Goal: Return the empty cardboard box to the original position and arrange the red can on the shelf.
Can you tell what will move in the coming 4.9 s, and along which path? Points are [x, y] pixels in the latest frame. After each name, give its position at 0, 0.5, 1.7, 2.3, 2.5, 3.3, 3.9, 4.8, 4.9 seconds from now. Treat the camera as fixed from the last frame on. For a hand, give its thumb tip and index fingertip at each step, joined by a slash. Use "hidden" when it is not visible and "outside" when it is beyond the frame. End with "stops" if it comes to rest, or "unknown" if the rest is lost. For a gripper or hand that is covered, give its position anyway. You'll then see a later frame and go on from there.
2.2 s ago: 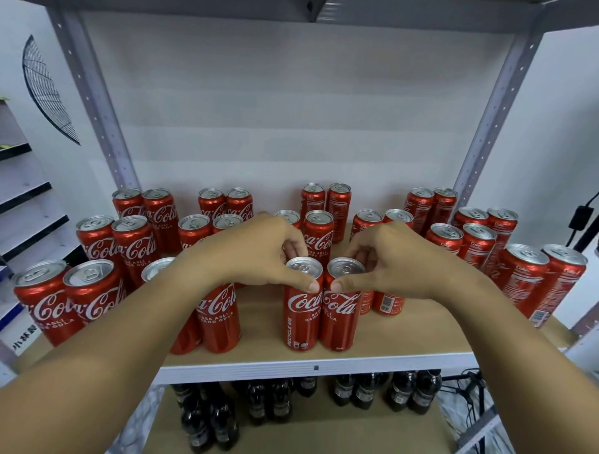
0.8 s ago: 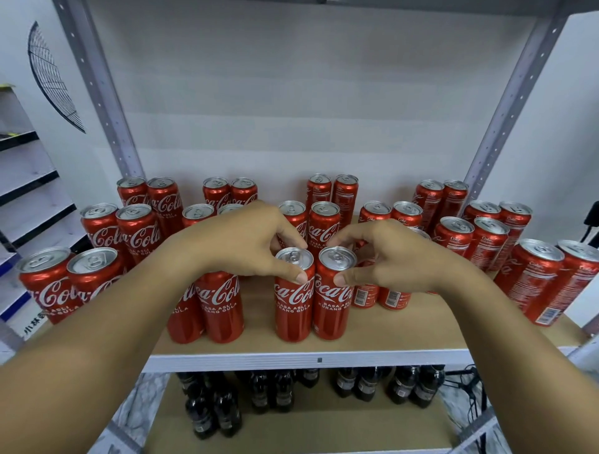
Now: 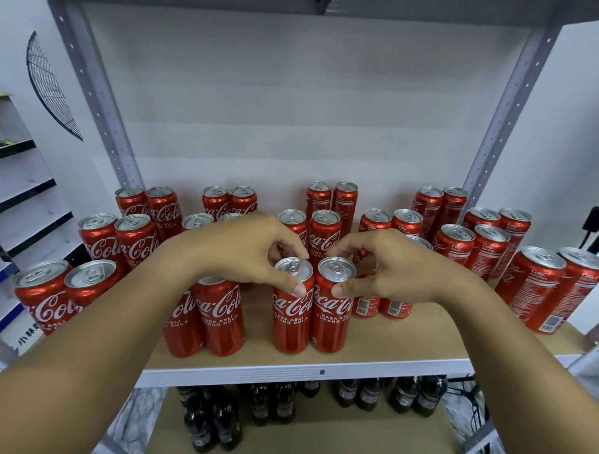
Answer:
red Coca-Cola can: [319, 199] [319, 199] [319, 201] [319, 201] [320, 201] [316, 201] [315, 202] [293, 200] [292, 200]
red Coca-Cola can: [344, 206] [344, 206] [342, 208] [341, 210] [342, 210] [341, 210] [340, 210] [319, 199] [317, 200]
left hand: [308, 293]/[312, 260] [311, 185]/[309, 184] [331, 193]/[312, 192] [325, 192]/[319, 188] [331, 196]/[313, 184] [323, 197]/[315, 185] [322, 201]/[315, 184] [300, 200]/[294, 189] [298, 199]/[292, 189]
right hand: [332, 291]/[325, 259] [350, 199]/[348, 193] [338, 194]/[347, 192] [344, 197]/[343, 187] [338, 195]/[347, 181] [343, 197]/[341, 185] [340, 198]/[340, 186] [318, 196]/[321, 189] [315, 198]/[319, 191]

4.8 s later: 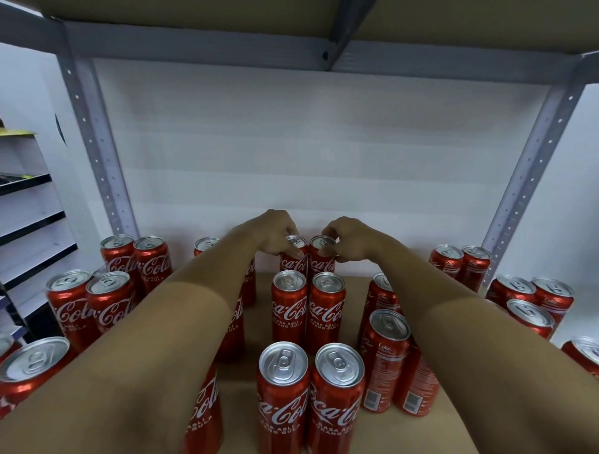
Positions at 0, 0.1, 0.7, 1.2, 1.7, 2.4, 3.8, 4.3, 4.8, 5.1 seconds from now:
red Coca-Cola can: [384, 360] [384, 360] [384, 360] [384, 360] [384, 360] [381, 364] [389, 371] [395, 376] stops
red Coca-Cola can: [419, 379] [419, 379] [419, 379] [419, 379] [419, 379] [433, 378] [441, 381] stops
left hand: [302, 257]/[296, 243] [299, 256]/[294, 242] [303, 255]/[296, 236] [304, 258]/[297, 239] [331, 241]/[326, 216] [414, 345]/[391, 316] [427, 363]/[407, 323] [436, 370]/[422, 332] [417, 369]/[423, 331] [429, 369]/[426, 336]
right hand: [321, 253]/[325, 245] [318, 255]/[323, 247] [321, 253]/[324, 247] [321, 254]/[325, 241] [348, 260]/[346, 245] [419, 344]/[424, 326] [445, 357]/[424, 308] [454, 365]/[431, 314] [459, 368]/[430, 322] [461, 373]/[440, 338]

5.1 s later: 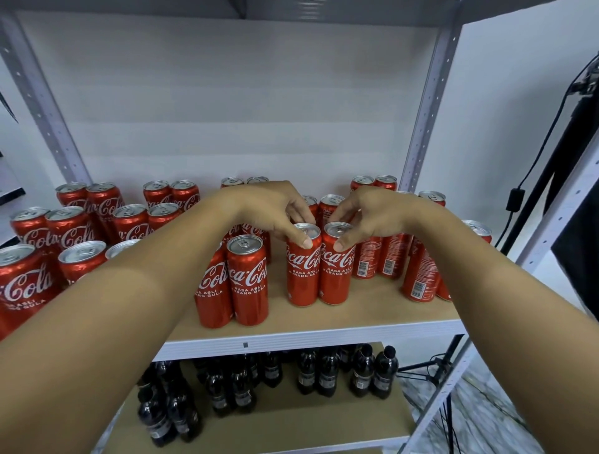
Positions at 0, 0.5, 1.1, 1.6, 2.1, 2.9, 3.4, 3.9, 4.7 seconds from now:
red Coca-Cola can: [303, 266] [310, 274] [314, 280] stops
red Coca-Cola can: [336, 264] [344, 272] [349, 279] stops
red Coca-Cola can: [311, 208] [311, 208] [311, 208] [311, 208] [303, 225] [306, 223] stops
red Coca-Cola can: [330, 207] [330, 207] [330, 207] [330, 207] [331, 223] stops
left hand: [310, 243]/[317, 227] [318, 249]/[325, 236] [321, 254]/[330, 240] [326, 251]/[332, 235] [317, 199]/[293, 200] [313, 206]/[306, 199] [310, 210]/[311, 196] [310, 207]/[312, 196] [308, 206]/[314, 192]
right hand: [336, 246]/[329, 229] [345, 251]/[334, 234] [352, 257]/[341, 241] [345, 252]/[336, 236] [324, 205]/[336, 187] [332, 209]/[334, 198] [332, 208]/[331, 199] [333, 210]/[328, 197] [335, 208]/[324, 194]

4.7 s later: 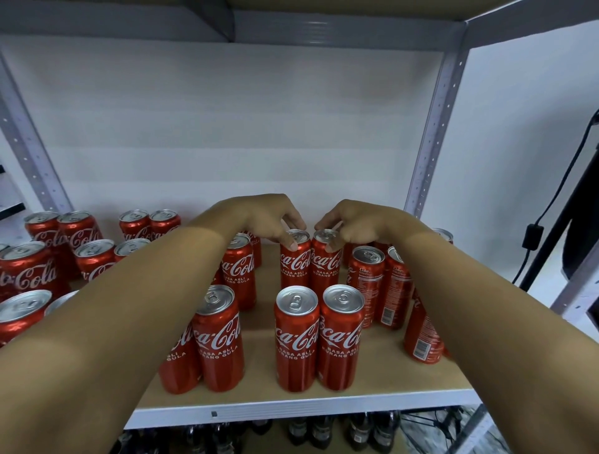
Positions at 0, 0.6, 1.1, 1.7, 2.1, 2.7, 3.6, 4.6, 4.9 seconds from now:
red Coca-Cola can: [348, 239] [348, 239] [348, 239] [366, 226] [369, 226] [368, 225] [366, 226] [363, 227] [345, 226]
red Coca-Cola can: [373, 236] [373, 236] [373, 236] [388, 224] [394, 223] [392, 221] [394, 221] [391, 223] [374, 222]
left hand: [296, 245]/[305, 227] [298, 245]/[306, 228] [312, 218]/[315, 202] [372, 211]/[357, 192] [368, 220]/[349, 213] [371, 221]/[355, 212] [371, 221]/[358, 206] [365, 226]/[356, 215] [347, 224]/[341, 213]
right hand: [327, 247]/[316, 229] [326, 247]/[317, 228] [342, 221]/[339, 200] [389, 216]/[391, 199] [380, 218]/[387, 211] [383, 222]/[379, 203] [379, 222]/[381, 205] [379, 226]/[375, 216] [362, 223]/[359, 215]

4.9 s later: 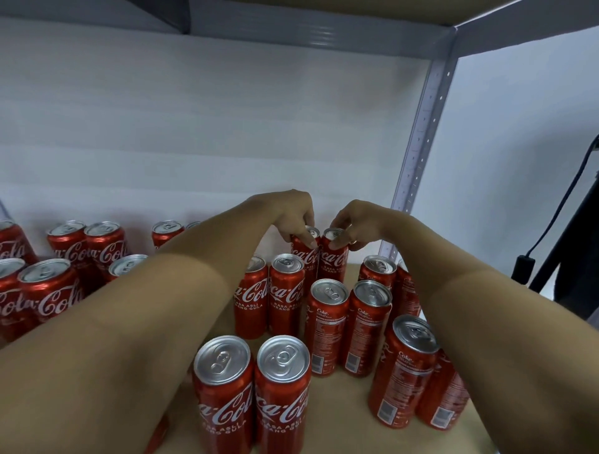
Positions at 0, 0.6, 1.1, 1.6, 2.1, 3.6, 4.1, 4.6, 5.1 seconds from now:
red Coca-Cola can: [305, 255] [259, 242] [259, 241] [258, 240] [257, 241] [257, 228] stops
red Coca-Cola can: [333, 256] [287, 242] [287, 242] [286, 241] [284, 241] hidden hidden hidden hidden
left hand: [316, 247]/[311, 234] [268, 239]/[267, 226] [268, 239]/[268, 228] [265, 243]/[265, 228] [265, 243]/[265, 228] [387, 275]/[380, 248] [380, 269]/[379, 250] [380, 270]/[376, 248] [379, 272]/[375, 242]
right hand: [333, 247]/[332, 236] [284, 239]/[288, 231] [285, 240]/[289, 225] [282, 244]/[292, 219] [280, 241]/[291, 231] [408, 278]/[400, 250] [404, 279]/[398, 247] [406, 275]/[396, 250] [405, 272]/[393, 242]

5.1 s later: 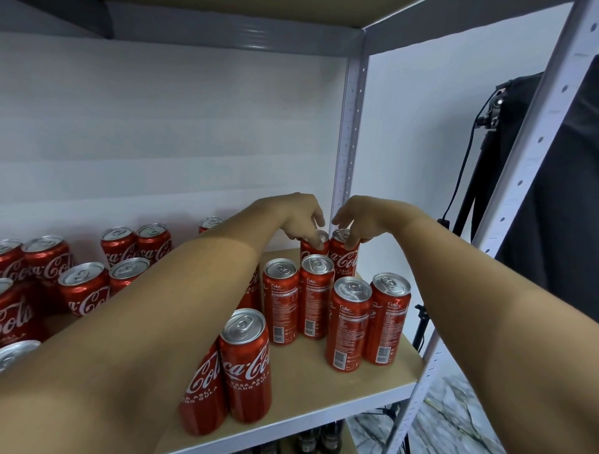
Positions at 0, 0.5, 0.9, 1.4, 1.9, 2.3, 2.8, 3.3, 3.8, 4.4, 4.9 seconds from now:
red Coca-Cola can: [314, 246] [315, 246] [314, 245] [305, 236] [301, 230] [302, 230] [299, 237] stops
red Coca-Cola can: [343, 255] [344, 254] [342, 252] [328, 235] [324, 226] [326, 224] [318, 232] stops
left hand: [325, 247]/[320, 223] [328, 246]/[315, 229] [322, 246]/[312, 234] [308, 232]/[300, 221] [300, 224]/[299, 212] [300, 224]/[299, 213] [303, 222]/[299, 198] [308, 240]/[298, 239] [294, 279]/[283, 267] [290, 277]/[289, 262] [294, 274]/[294, 256]
right hand: [347, 244]/[336, 221] [344, 248]/[335, 218] [341, 244]/[337, 228] [322, 229]/[320, 214] [316, 222]/[313, 207] [317, 221]/[312, 207] [319, 224]/[314, 194] [320, 239]/[308, 240] [310, 276]/[318, 265] [316, 280]/[315, 264] [317, 275]/[319, 261]

